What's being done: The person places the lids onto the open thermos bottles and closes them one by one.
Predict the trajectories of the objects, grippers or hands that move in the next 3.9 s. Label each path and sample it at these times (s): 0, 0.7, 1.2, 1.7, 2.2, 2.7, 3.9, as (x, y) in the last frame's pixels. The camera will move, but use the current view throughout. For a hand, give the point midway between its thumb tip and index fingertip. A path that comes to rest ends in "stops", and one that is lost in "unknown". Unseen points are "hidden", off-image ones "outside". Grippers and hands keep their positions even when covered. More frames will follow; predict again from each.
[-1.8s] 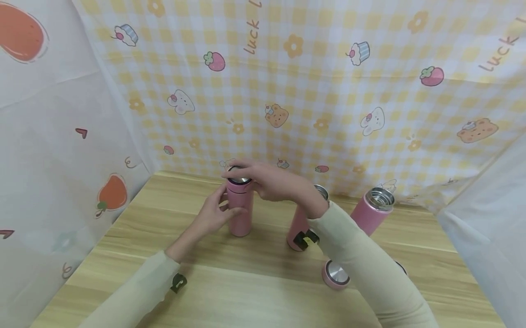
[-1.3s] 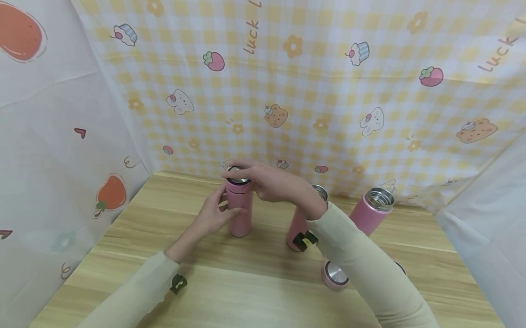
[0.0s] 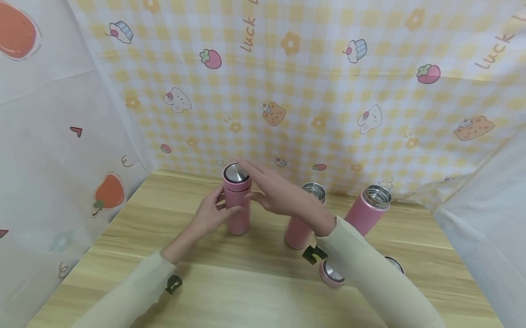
left hand: (236, 194) (217, 218) (241, 242) (278, 232) (294, 218) (304, 216) (305, 215)
right hand: (236, 179) (265, 224) (280, 257) (314, 264) (326, 272) (328, 278) (329, 267)

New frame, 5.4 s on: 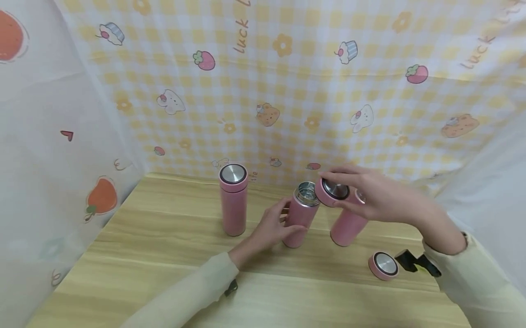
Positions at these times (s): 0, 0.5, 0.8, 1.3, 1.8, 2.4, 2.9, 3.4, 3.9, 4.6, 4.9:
pink thermos lid with steel top: (332, 190) (322, 181) (317, 182) (311, 187) (308, 190) stops
right hand: (325, 191) (315, 182) (311, 182) (305, 187) (300, 189) stops

